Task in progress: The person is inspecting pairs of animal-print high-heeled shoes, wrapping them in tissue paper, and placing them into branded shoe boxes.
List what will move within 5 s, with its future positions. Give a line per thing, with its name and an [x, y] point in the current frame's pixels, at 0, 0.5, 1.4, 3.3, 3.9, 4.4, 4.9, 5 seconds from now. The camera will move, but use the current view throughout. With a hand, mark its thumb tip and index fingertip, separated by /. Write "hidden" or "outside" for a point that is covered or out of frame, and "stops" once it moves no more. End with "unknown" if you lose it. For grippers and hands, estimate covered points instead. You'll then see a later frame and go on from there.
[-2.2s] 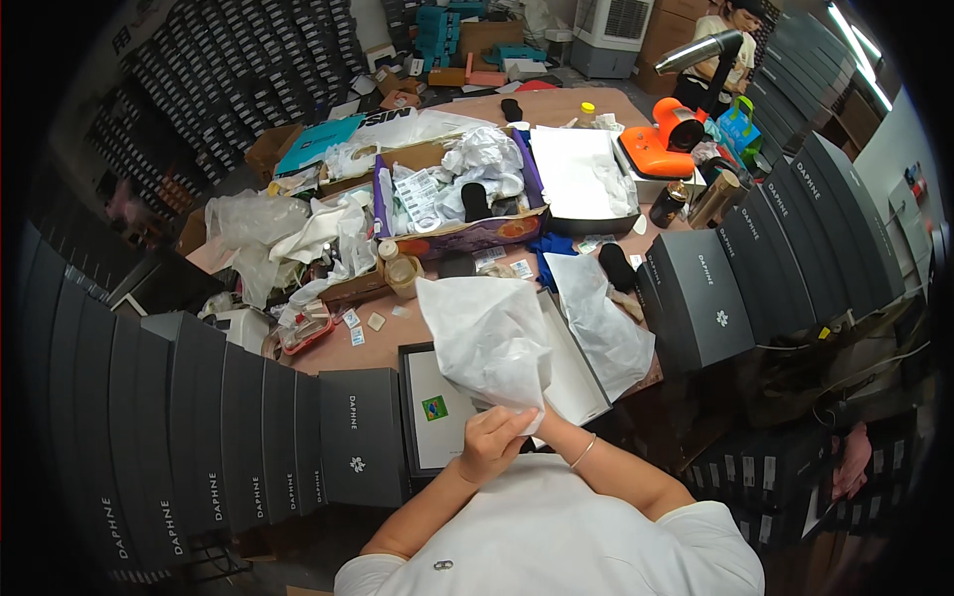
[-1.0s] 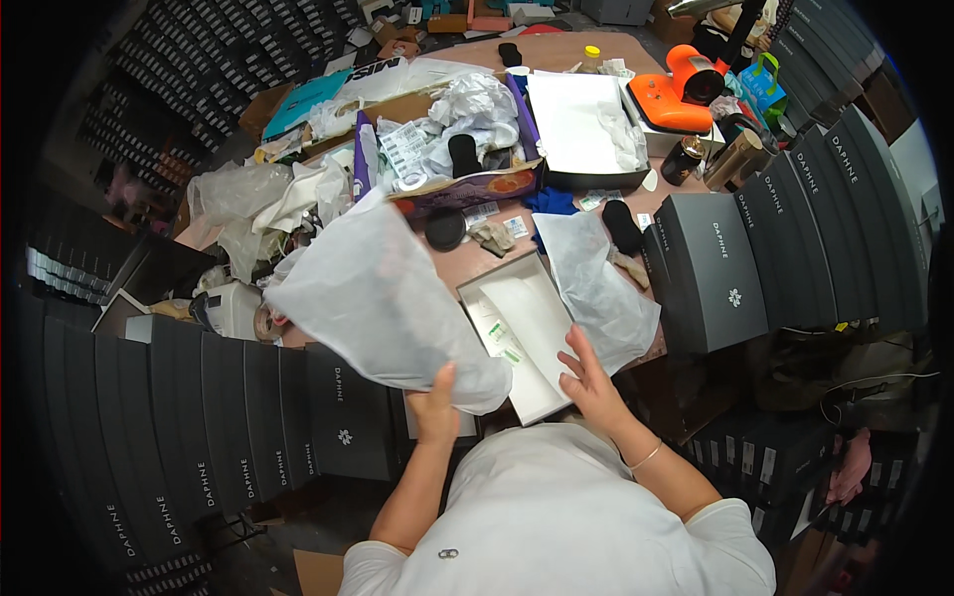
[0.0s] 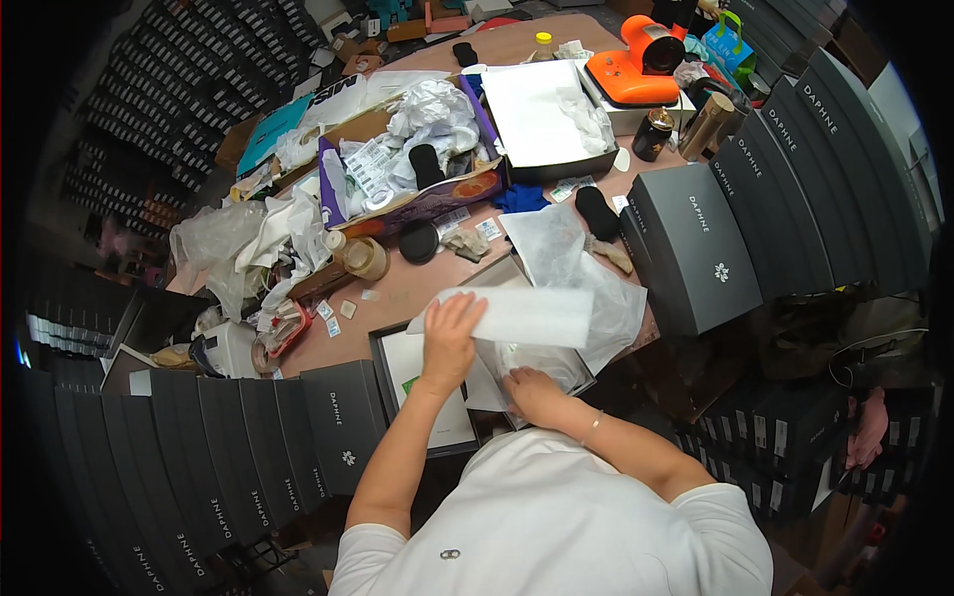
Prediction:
shoe in white tissue bag: [534, 362] [526, 382] [526, 382] hidden hidden hidden hidden hidden
shoe in white tissue bag: [578, 276] [578, 276] [520, 317] [521, 340] [541, 331] hidden hidden hidden
white foam divider sheet: [514, 316] [516, 350] hidden hidden hidden hidden hidden hidden
gray DAPHNE shoe box lid: [417, 390] [417, 390] [417, 390] [417, 390] [473, 343] [530, 335] [518, 340] [519, 340]
gray shoe box base with white interior: [519, 343] [519, 343] [519, 343] [519, 343] [519, 343] [487, 366] [488, 378] [487, 377]
left hand: [466, 328]/[481, 302] [512, 359]/[511, 345] [502, 304]/[537, 301] [503, 347]/[491, 327] [461, 422]/[468, 435] [483, 388]/[490, 384] [466, 367]/[492, 380] [475, 367]/[498, 381]
right hand: [511, 405]/[505, 378] [572, 360]/[582, 332] [511, 396]/[507, 387] [536, 349]/[528, 315] [556, 334]/[546, 317] [573, 314]/[567, 316] [558, 316]/[561, 321] [554, 317]/[558, 319]

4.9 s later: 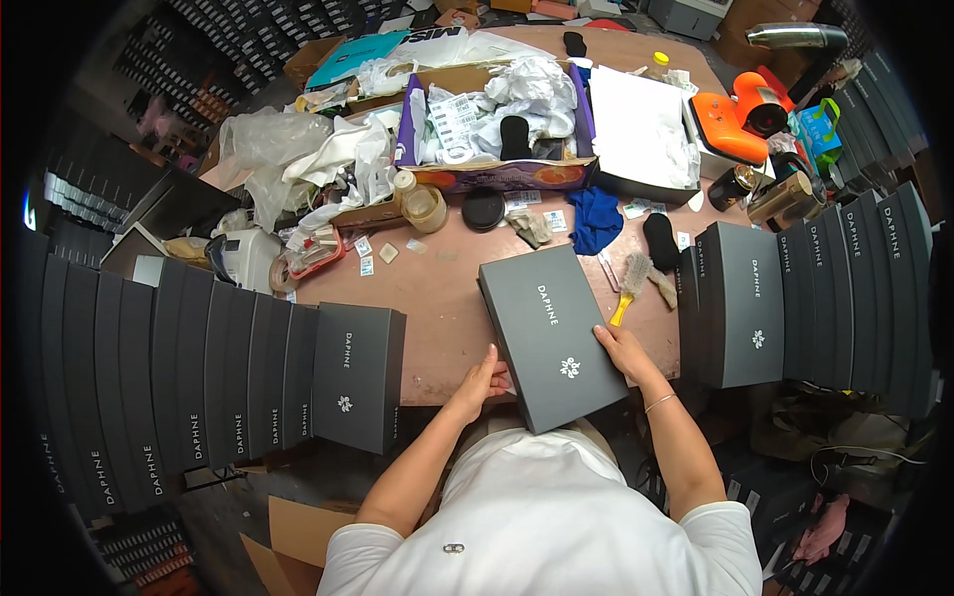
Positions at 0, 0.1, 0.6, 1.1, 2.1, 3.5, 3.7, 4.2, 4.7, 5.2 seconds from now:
gray DAPHNE shoe box lid: [553, 337] [554, 337] [542, 339] [762, 307] [784, 295] stops
gray shoe box base with white interior: [514, 365] [513, 364] [537, 355] [714, 332] [740, 302] stops
gray DAPHNE shoe box lid: [349, 375] [349, 375] [349, 375] [349, 375] [473, 345] [412, 331] stops
gray shoe box base with white interior: [395, 380] [395, 380] [395, 380] [395, 380] [478, 352] [534, 324] stops
animal-print high-heeled shoe: hidden hidden hidden hidden hidden [470, 344] [481, 321] [525, 358] [460, 346] [444, 365]
white tissue shoe bag: hidden hidden hidden hidden hidden [466, 344] [454, 341] [419, 320] [356, 338] [356, 338]
white paper toe stuffing: hidden hidden hidden hidden hidden hidden hidden hidden [460, 320] [514, 319]
left hand: [496, 347]/[513, 368] [505, 350]/[519, 370] [510, 384]/[504, 376] [639, 416]/[655, 353] [446, 385]/[440, 377] [425, 319]/[454, 310] [389, 309]/[414, 304] [352, 291]/[360, 283] [424, 320]/[479, 322] [405, 345]/[449, 345]
right hand: [598, 326]/[596, 332] [595, 326]/[594, 329] [577, 341]/[588, 331] [811, 339]/[806, 317] [503, 351]/[513, 346] [482, 384]/[476, 362] [494, 389]/[494, 362] [576, 345]/[575, 343] [498, 403]/[504, 376] [506, 342]/[512, 324]

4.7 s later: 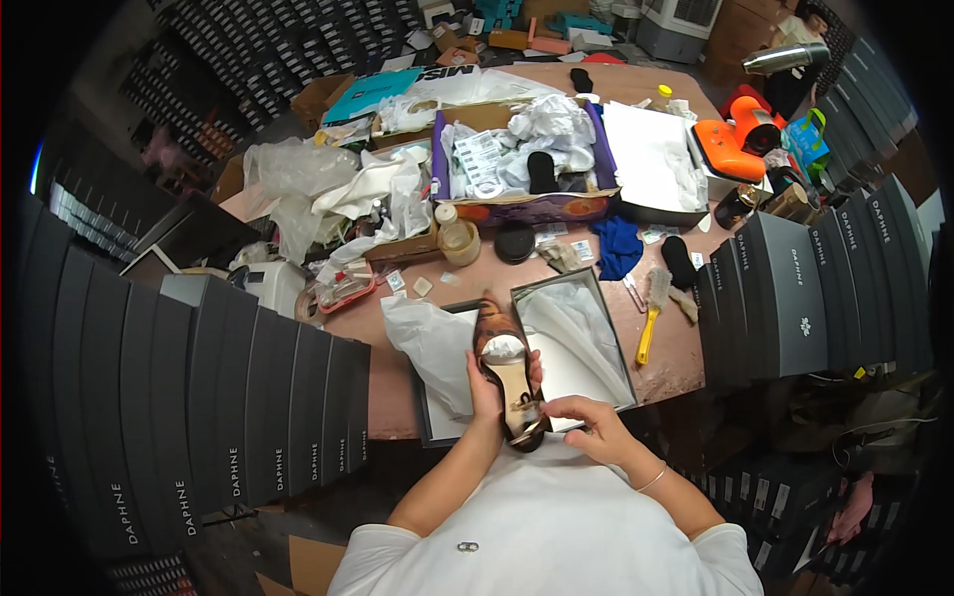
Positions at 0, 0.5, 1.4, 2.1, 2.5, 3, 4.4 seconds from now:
animal-print high-heeled shoe: [507, 372] [484, 393] [484, 392] [520, 402] [514, 404] [520, 399] [504, 386]
white paper toe stuffing: [504, 347] [557, 343] [551, 359] stops
left hand: [471, 348]/[523, 348] [448, 376]/[490, 373] [450, 369]/[493, 373] [483, 337]/[499, 342] [477, 344]/[497, 350] [482, 354]/[518, 359] [492, 373]/[516, 376]
right hand: [559, 419]/[560, 393] [552, 364]/[558, 347] [555, 376]/[561, 357] [477, 386]/[481, 380] [472, 376]/[477, 380] [555, 352]/[561, 339] [550, 377]/[554, 354]

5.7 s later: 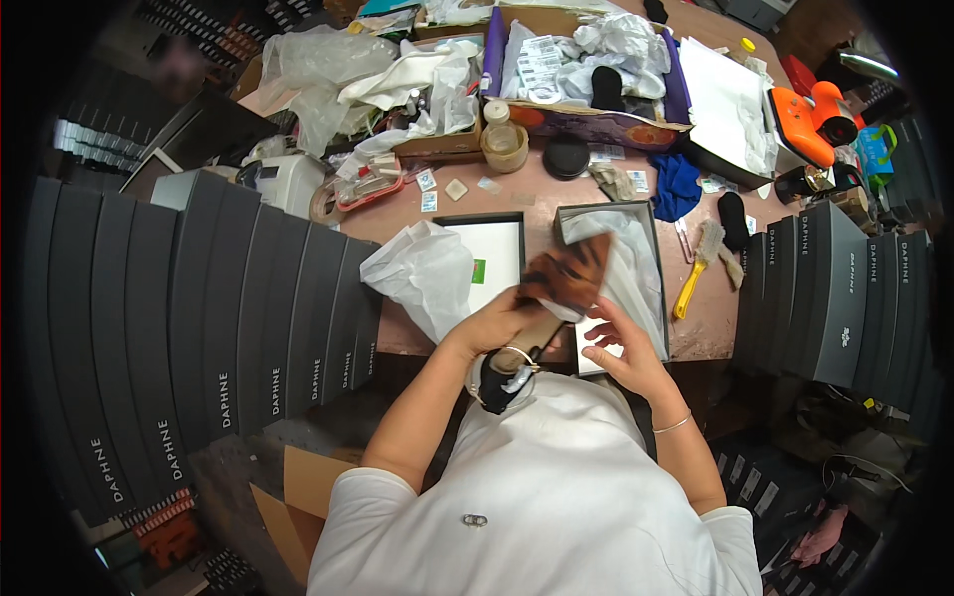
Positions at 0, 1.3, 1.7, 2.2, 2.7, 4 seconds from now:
animal-print high-heeled shoe: [544, 317] [525, 258] stops
animal-print high-heeled shoe: hidden [626, 231] [592, 252] [638, 332] [710, 284] [546, 304]
white tissue shoe bag: [623, 268] [628, 222] [597, 254] [580, 332] [621, 273] [621, 273]
white paper toe stuffing: [560, 310] [514, 244] stops
white foam divider sheet: hidden [606, 242] [585, 271] [608, 267] hidden hidden
left hand: [543, 308]/[553, 300] [607, 295]/[611, 278] [561, 279]/[593, 278] [547, 323]/[550, 300] [624, 319]/[635, 303] [503, 280]/[550, 290]
right hand: [585, 351]/[591, 304] [651, 247]/[659, 222] [625, 299]/[636, 304] [663, 348]/[663, 301] [698, 333]/[725, 313] [628, 291]/[628, 286]

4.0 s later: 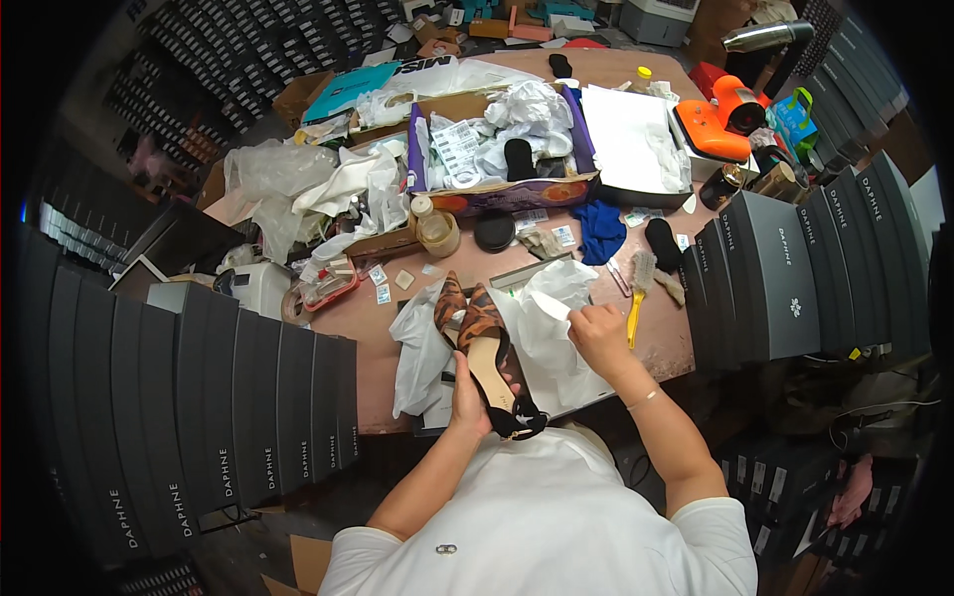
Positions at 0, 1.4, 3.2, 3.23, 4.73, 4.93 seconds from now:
animal-print high-heeled shoe: [495, 365] [513, 383] [504, 385] [506, 386] [514, 370] [520, 374]
small white oval insert: [552, 305] [561, 327] [561, 327] [561, 327] hidden hidden
left hand: [453, 351]/[497, 352] [469, 321]/[500, 332] [460, 369]/[499, 367] [462, 366]/[502, 366] [488, 358]/[523, 363] [497, 357]/[532, 371]
right hand: [568, 337]/[566, 333] [477, 401]/[481, 378] [507, 390]/[499, 388] [520, 385]/[510, 382] [539, 367]/[532, 341] [520, 366]/[523, 339]

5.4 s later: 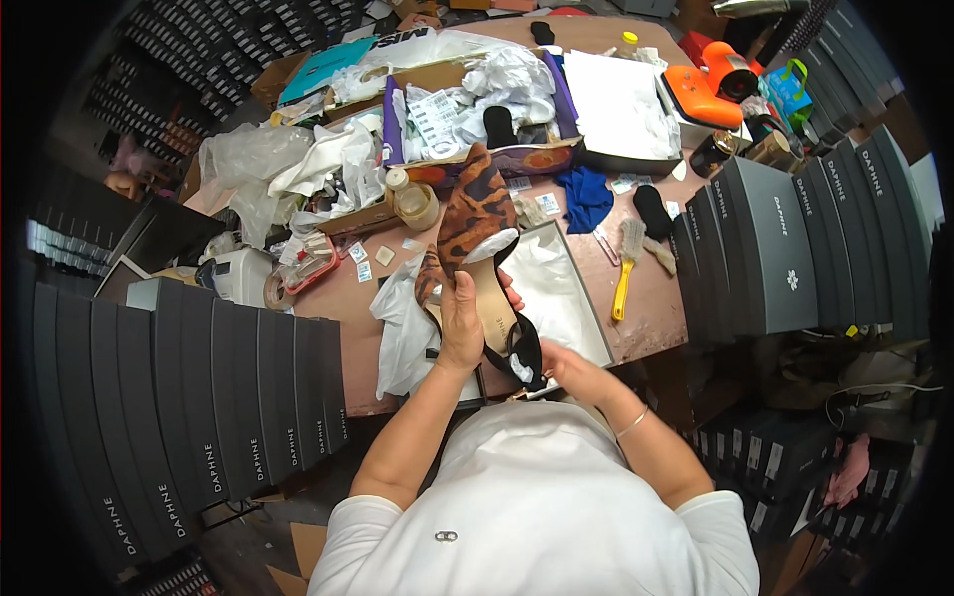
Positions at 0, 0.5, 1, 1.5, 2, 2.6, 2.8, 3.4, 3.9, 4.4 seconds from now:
animal-print high-heeled shoe: [434, 295] [434, 295] [434, 295] [434, 295] [443, 307] [471, 318] [477, 334] [485, 348] [480, 351] [451, 341]
animal-print high-heeled shoe: [487, 268] [526, 331] [538, 333] [576, 330] [550, 320] [545, 298] [541, 316] [541, 333] [533, 337] [523, 323]
white paper toe stuffing: [492, 246] [525, 304] [555, 310] [584, 299] [553, 300] hidden hidden hidden hidden hidden
left hand: [458, 272]/[489, 271] [502, 314]/[535, 323] [519, 311]/[552, 335] [548, 320]/[576, 325] [440, 335]/[460, 322] [490, 336]/[504, 329] [492, 341]/[507, 338] [483, 315]/[510, 318] [470, 318]/[498, 319] [449, 310]/[460, 319]
right hand: [545, 364]/[520, 343] [583, 361]/[578, 349] [578, 379]/[580, 369] [572, 368]/[552, 346] [562, 348]/[539, 335] [542, 336]/[534, 335] [538, 341]/[529, 343] [545, 301]/[520, 304] [533, 305]/[505, 316] [519, 290]/[503, 301]

